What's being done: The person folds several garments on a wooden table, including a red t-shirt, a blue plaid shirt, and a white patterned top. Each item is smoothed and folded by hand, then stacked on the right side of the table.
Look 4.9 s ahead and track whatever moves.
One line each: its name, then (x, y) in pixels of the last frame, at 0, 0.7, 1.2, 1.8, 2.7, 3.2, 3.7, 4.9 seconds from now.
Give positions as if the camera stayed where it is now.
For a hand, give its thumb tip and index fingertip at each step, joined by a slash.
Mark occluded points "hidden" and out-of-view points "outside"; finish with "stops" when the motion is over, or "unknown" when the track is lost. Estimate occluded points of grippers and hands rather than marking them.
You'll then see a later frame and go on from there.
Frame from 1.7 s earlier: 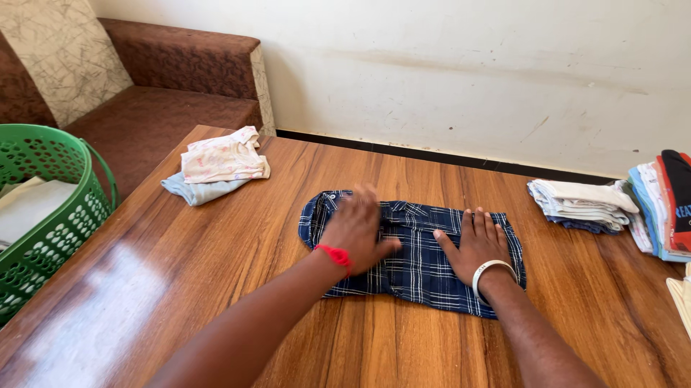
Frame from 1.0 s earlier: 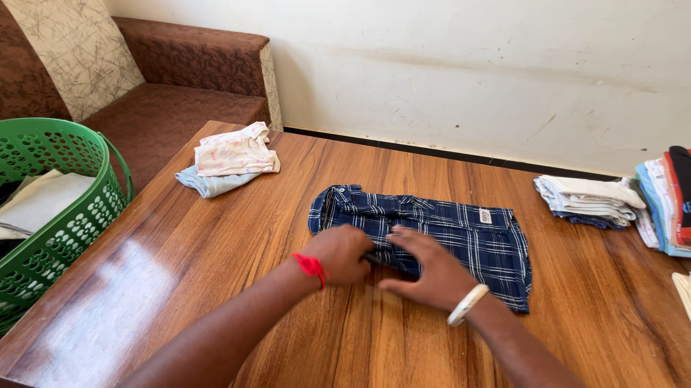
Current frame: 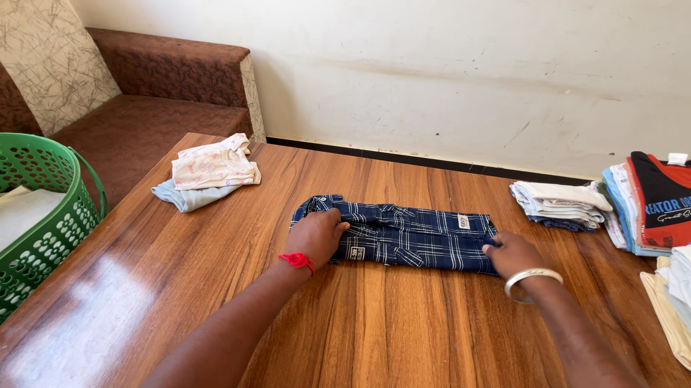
left hand: (347, 222)/(335, 226) (376, 214)/(370, 210) (368, 215)/(370, 190) (367, 222)/(362, 200) (357, 222)/(332, 187) (382, 227)/(370, 206) (379, 232)/(370, 207) (431, 236)/(430, 215)
right hand: (484, 246)/(493, 241) (480, 246)/(497, 253) (368, 217)/(380, 205) (461, 232)/(490, 213) (362, 240)/(376, 212) (371, 241)/(375, 209) (467, 234)/(490, 212) (440, 232)/(453, 216)

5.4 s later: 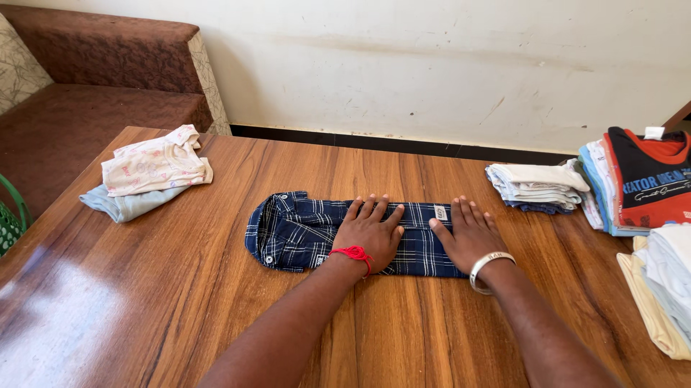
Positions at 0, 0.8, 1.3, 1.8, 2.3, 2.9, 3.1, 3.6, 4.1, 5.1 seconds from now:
blue plaid shirt: (365, 237) (365, 237) (365, 237) (365, 237) (365, 237) (367, 244) (369, 242) (352, 234) (324, 226) (316, 226)
left hand: (401, 228)/(400, 205) (403, 230)/(400, 206) (393, 232)/(393, 201) (347, 229)/(335, 198) (347, 233)/(323, 196) (345, 234)/(323, 196) (345, 234)/(323, 197) (357, 183)/(361, 190) (314, 200)/(322, 201) (304, 227)/(297, 199)
right hand: (433, 219)/(456, 199) (438, 224)/(458, 200) (390, 219)/(395, 200) (392, 228)/(409, 202) (435, 225)/(461, 210) (441, 223)/(458, 230) (448, 213)/(467, 218) (393, 179)/(402, 179) (371, 171)/(357, 184) (306, 236)/(322, 202)

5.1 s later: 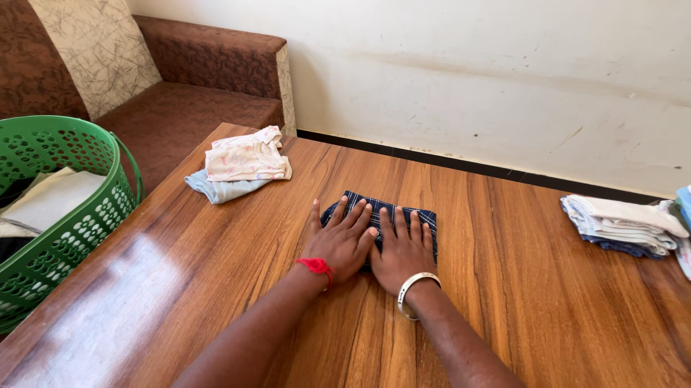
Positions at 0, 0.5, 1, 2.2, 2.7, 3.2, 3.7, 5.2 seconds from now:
blue plaid shirt: (380, 232) (394, 241) (422, 246) (425, 253) (430, 247) (441, 256) stops
left hand: (371, 231)/(365, 204) (397, 255)/(367, 216) (432, 248)/(408, 259) (420, 233)/(390, 195) (420, 246)/(378, 221) (436, 237)/(424, 206) (435, 261)/(431, 220) (439, 261)/(389, 206)
right hand: (370, 240)/(387, 210) (400, 249)/(427, 209) (427, 226)/(447, 195) (431, 225)/(472, 209) (446, 270)/(451, 261) (457, 241)/(449, 243) (422, 243)/(444, 216) (423, 234)/(460, 217)

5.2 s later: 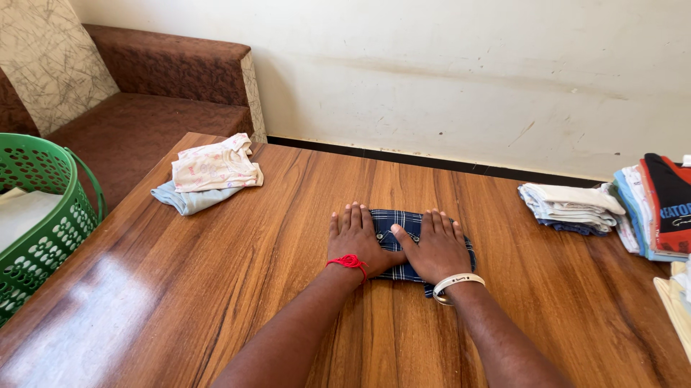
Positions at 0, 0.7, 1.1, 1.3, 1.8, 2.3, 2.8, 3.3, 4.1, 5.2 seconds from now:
blue plaid shirt: (405, 246) (407, 249) (399, 224) (387, 183) (395, 241) (411, 265) (403, 264) (400, 268) (403, 275) (404, 275)
left hand: (411, 254)/(361, 204) (384, 240)/(359, 222) (384, 192)/(385, 192) (390, 153)/(384, 151) (428, 284)/(428, 264) (401, 261)/(393, 240) (402, 263)/(374, 221) (381, 233)/(370, 215) (376, 245)/(383, 239) (390, 251)/(393, 237)
right hand: (395, 228)/(429, 211) (440, 255)/(444, 246) (455, 232)/(449, 237) (462, 222)/(446, 233) (470, 238)/(452, 248) (447, 242)/(445, 237) (408, 249)/(430, 219) (400, 229)/(405, 212) (403, 242)/(396, 241) (399, 250)/(400, 241)

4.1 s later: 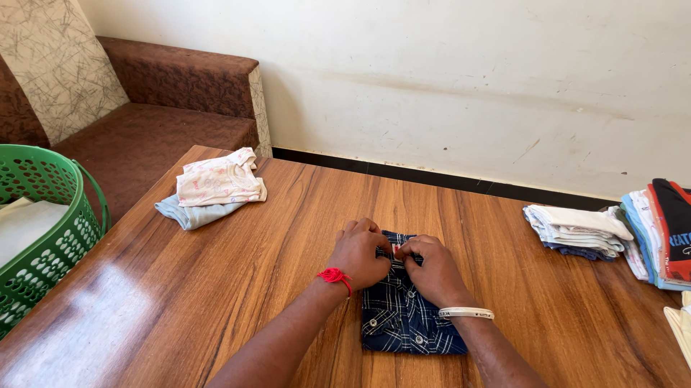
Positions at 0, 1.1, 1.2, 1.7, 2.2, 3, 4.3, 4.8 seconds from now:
blue plaid shirt: (406, 295) (407, 297) (407, 297) (407, 297) (407, 297) (407, 297) (418, 284) (433, 278)
left hand: (379, 262)/(387, 256) (393, 268)/(396, 254) (394, 268)/(398, 255) (404, 276)/(378, 227) (391, 261)/(373, 228) (397, 358)/(381, 252) (393, 254)/(393, 245) (398, 244)/(405, 237)
right hand: (407, 260)/(399, 259) (403, 267)/(404, 258) (403, 268)/(406, 261) (404, 268)/(433, 230) (426, 255)/(450, 229) (411, 316)/(432, 253) (439, 266)/(443, 256) (466, 272)/(456, 262)

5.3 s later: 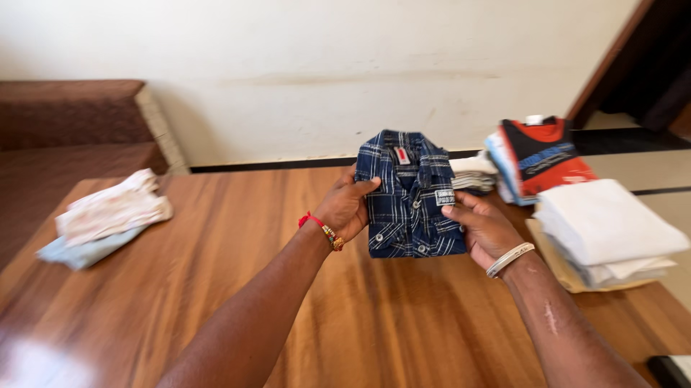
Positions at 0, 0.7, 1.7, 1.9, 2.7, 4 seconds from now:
blue plaid shirt: (410, 196) (571, 124) (558, 140) (549, 145) (527, 153) (527, 153)
white top with pink pattern: (112, 209) (112, 209) (112, 209) (112, 209) (112, 209) (47, 204)
left hand: (378, 180)/(384, 163) (540, 107)/(539, 95) (548, 181)/(543, 118) (551, 181)/(537, 115) (359, 232)/(348, 221) (111, 183)/(109, 176)
right hand: (445, 210)/(434, 196) (606, 131)/(598, 125) (559, 181)/(573, 139) (553, 182)/(563, 145) (415, 228)/(421, 222) (176, 224)/(185, 248)

